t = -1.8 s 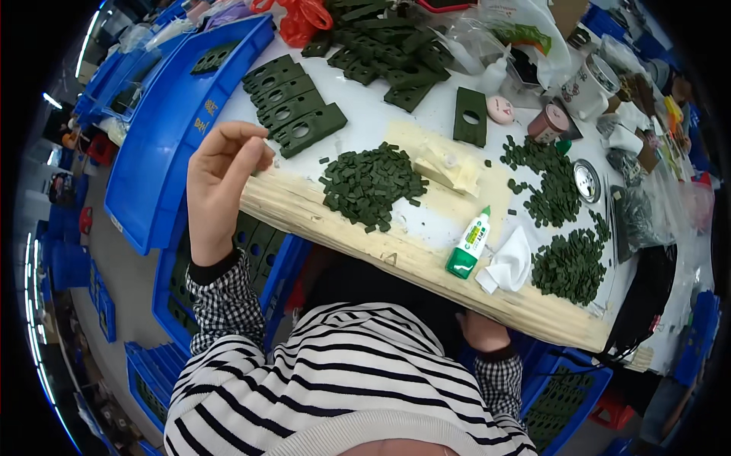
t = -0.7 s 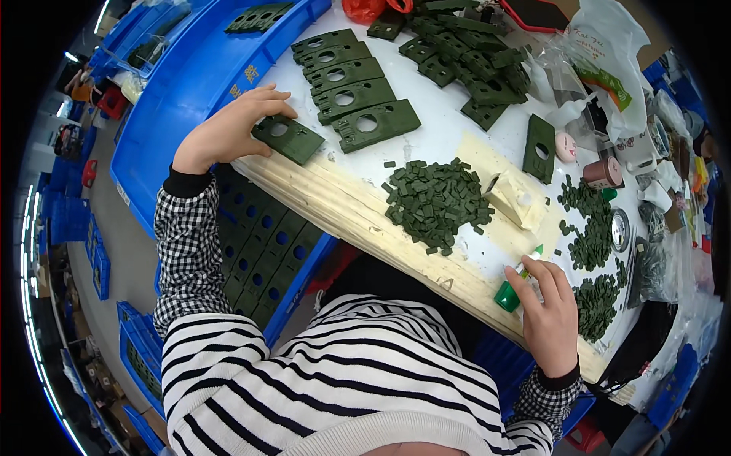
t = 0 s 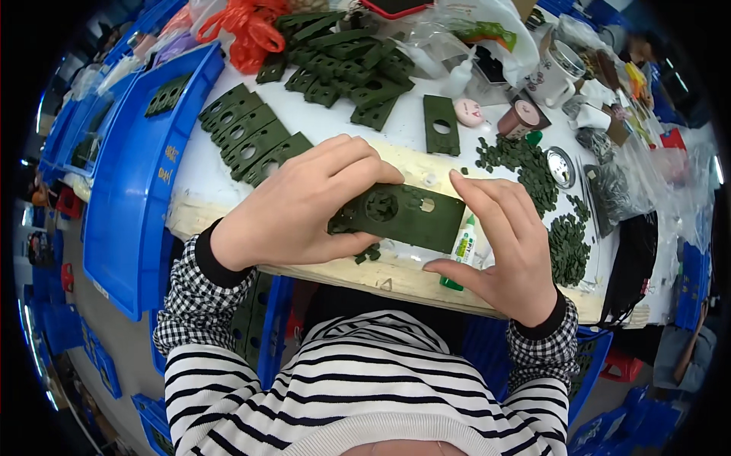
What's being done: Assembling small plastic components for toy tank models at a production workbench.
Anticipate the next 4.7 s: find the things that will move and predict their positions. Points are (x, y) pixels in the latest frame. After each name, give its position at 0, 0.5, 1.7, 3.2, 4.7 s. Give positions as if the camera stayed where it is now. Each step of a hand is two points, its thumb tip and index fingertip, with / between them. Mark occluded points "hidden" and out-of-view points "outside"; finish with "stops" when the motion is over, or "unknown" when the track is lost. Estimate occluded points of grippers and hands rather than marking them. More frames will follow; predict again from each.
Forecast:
green plastic tank hull: (397, 213) (405, 158) (396, 133) (403, 160) (409, 176)
small round green hatch: hidden hidden (516, 159) (475, 154) (447, 163)
left hand: (366, 230)/(396, 176) (390, 204)/(407, 108) (394, 166)/(395, 100) (399, 196)/(407, 130) (408, 213)/(417, 145)
right hand: (445, 252)/(457, 182) (476, 215)/(500, 131) (530, 174)/(522, 156) (479, 158)/(472, 147) (454, 171)/(454, 167)

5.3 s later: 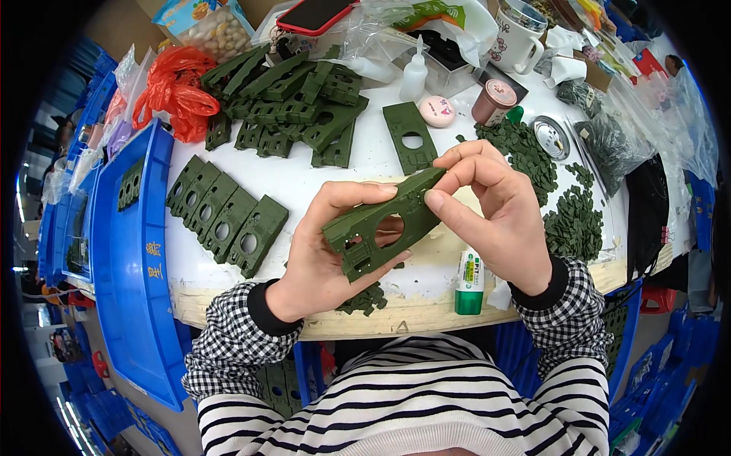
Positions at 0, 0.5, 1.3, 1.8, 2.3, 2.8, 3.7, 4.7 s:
green plastic tank hull: (386, 223) (384, 211) (359, 173) (357, 172) (353, 168) (350, 169) (354, 172) (407, 237)
white and green glue bottle: (469, 277) (469, 277) (469, 277) (469, 277) (469, 277) (479, 229) stops
small round green hatch: (420, 196) (420, 191) (388, 147) (386, 147) (382, 143) (380, 144) (388, 154) hidden
left hand: (400, 260)/(389, 193) (388, 254)/(380, 178) (360, 212)/(342, 130) (362, 210)/(345, 130) (358, 206)/(339, 130) (353, 209)/(336, 131) (354, 203)/(345, 126) (399, 254)/(411, 177)
right hand: (431, 204)/(438, 197) (446, 198)/(449, 191) (457, 272)/(457, 264) (406, 271)/(414, 261) (416, 278)/(425, 257) (477, 271)/(468, 244) (399, 286)/(400, 276) (470, 179)/(453, 163)

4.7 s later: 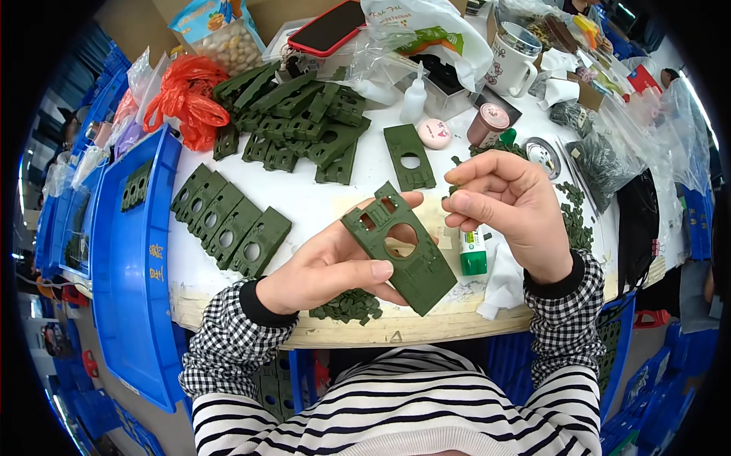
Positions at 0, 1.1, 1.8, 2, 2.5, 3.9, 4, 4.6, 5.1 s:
green plastic tank hull: (402, 247) (405, 256) (402, 255) (401, 256) (400, 256) (407, 282) (404, 282) (367, 235) (365, 220)
small rectangular green hatch: (453, 190) (400, 236) (394, 240) (395, 240) (396, 238) (419, 251) (420, 250) (412, 234) (407, 225)
left hand: (395, 261)/(408, 193) (410, 280)/(423, 216) (409, 279)/(419, 210) (410, 278)/(420, 213) (411, 280)/(421, 217) (401, 282)/(422, 281) (395, 281)/(420, 282) (384, 278)/(385, 188) (384, 255)/(383, 178)
right hand: (460, 194)/(446, 181) (409, 247)/(412, 240) (406, 250)/(412, 242) (405, 250)/(413, 243) (407, 248)/(419, 245) (426, 260)/(409, 203) (428, 275)/(411, 209) (415, 288)/(437, 199) (545, 236)/(550, 230)

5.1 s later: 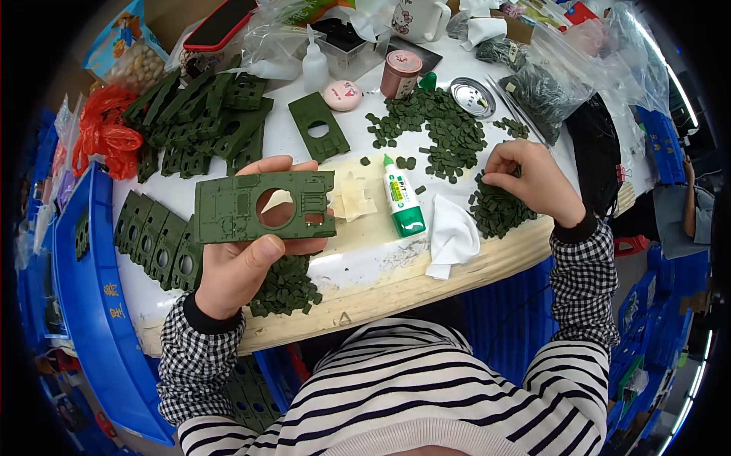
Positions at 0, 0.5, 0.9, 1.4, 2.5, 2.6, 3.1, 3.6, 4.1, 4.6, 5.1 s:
green plastic tank hull: (265, 206) (268, 203) (258, 189) (260, 192) (268, 196) (268, 196) (269, 197) (270, 197) (277, 201) (310, 233) (333, 255)
small rectangular green hatch: (313, 199) (321, 200) (309, 184) (312, 191) hidden hidden hidden hidden hidden hidden hidden
small narrow green hatch: (481, 179) (491, 181) (382, 171) (333, 195) (324, 210) (324, 210) (323, 213) (321, 220) (326, 223) hidden hidden
left hand: (283, 240)/(284, 156) (286, 228)/(276, 147) (275, 205)/(267, 138) (281, 208)/(271, 142) (293, 216)/(282, 151) (294, 216)/(282, 152) (297, 218)/(282, 152) (293, 224)/(286, 149) (299, 228)/(295, 155) (301, 255)/(348, 203) (308, 251)/(352, 248)
right hand: (491, 179)/(496, 172) (493, 185)/(501, 179) (398, 168)/(387, 160) (349, 198)/(348, 192) (340, 210)/(344, 202) (340, 209)/(344, 201) (342, 209)/(349, 200) (349, 193)/(353, 179) (339, 219)/(343, 189) (346, 174)/(333, 159) (366, 181)/(347, 163)

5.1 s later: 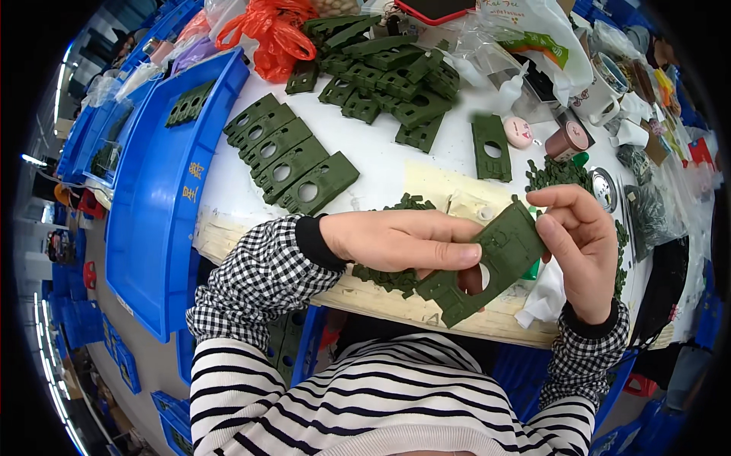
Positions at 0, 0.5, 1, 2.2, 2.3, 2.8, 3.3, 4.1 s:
green plastic tank hull: (485, 262) (464, 216) hidden hidden hidden hidden hidden hidden
green plastic tank hull: (318, 185) (318, 185) (318, 185) (318, 185) (318, 185) (367, 163) (464, 158) (469, 177)
left hand: (481, 249)/(493, 264) (433, 251)/(452, 169) (187, 169)/(174, 163) (283, 180)/(267, 165) (310, 210)/(294, 193) (353, 198)/(356, 143) (449, 186)/(462, 127) (456, 203)/(466, 144)
right hand: (540, 220)/(530, 197) (546, 215)/(542, 184) (543, 255)/(539, 242) (535, 249)/(532, 243) (538, 249)/(534, 243) (583, 208)/(586, 204) (561, 196)/(565, 190) (570, 189)/(571, 184)

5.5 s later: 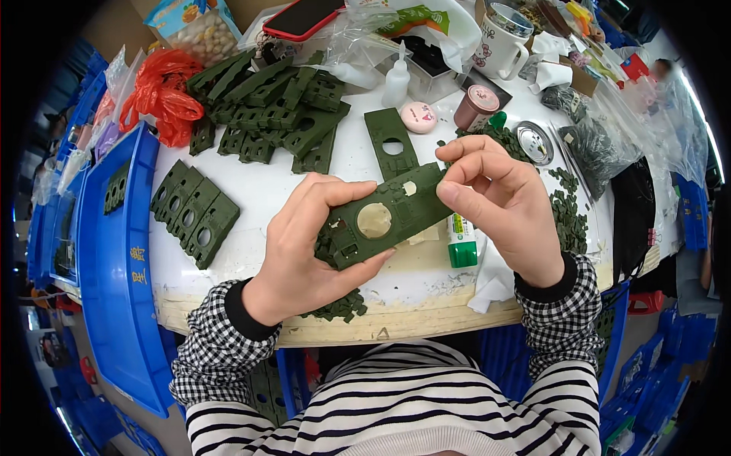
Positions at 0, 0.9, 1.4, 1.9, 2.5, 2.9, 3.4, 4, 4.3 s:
green plastic tank hull: (383, 215) (387, 224) (387, 224) (388, 226) (354, 166) (350, 158) (351, 156) (369, 176) (393, 209)
small round green hatch: (441, 182) (418, 195) (418, 195) (419, 198) (367, 136) (366, 129) (366, 129) (388, 150) (426, 194)
small rectangular green hatch: hidden hidden hidden hidden hidden hidden (362, 308) (448, 204) (458, 178)
left hand: (375, 246)/(369, 186) (384, 248)/(379, 194) (383, 248)/(377, 197) (384, 250)/(377, 201) (350, 200)/(322, 133) (355, 189)/(321, 132) (360, 190)/(324, 134) (364, 216)/(334, 150) (378, 254)/(354, 166)
right hand: (444, 194)/(440, 189) (425, 202)/(428, 197) (423, 201)/(432, 199) (425, 204)/(437, 204) (442, 194)/(452, 192) (376, 314)/(375, 306) (374, 312)/(374, 301) (448, 217)/(449, 194) (462, 191)/(456, 172)

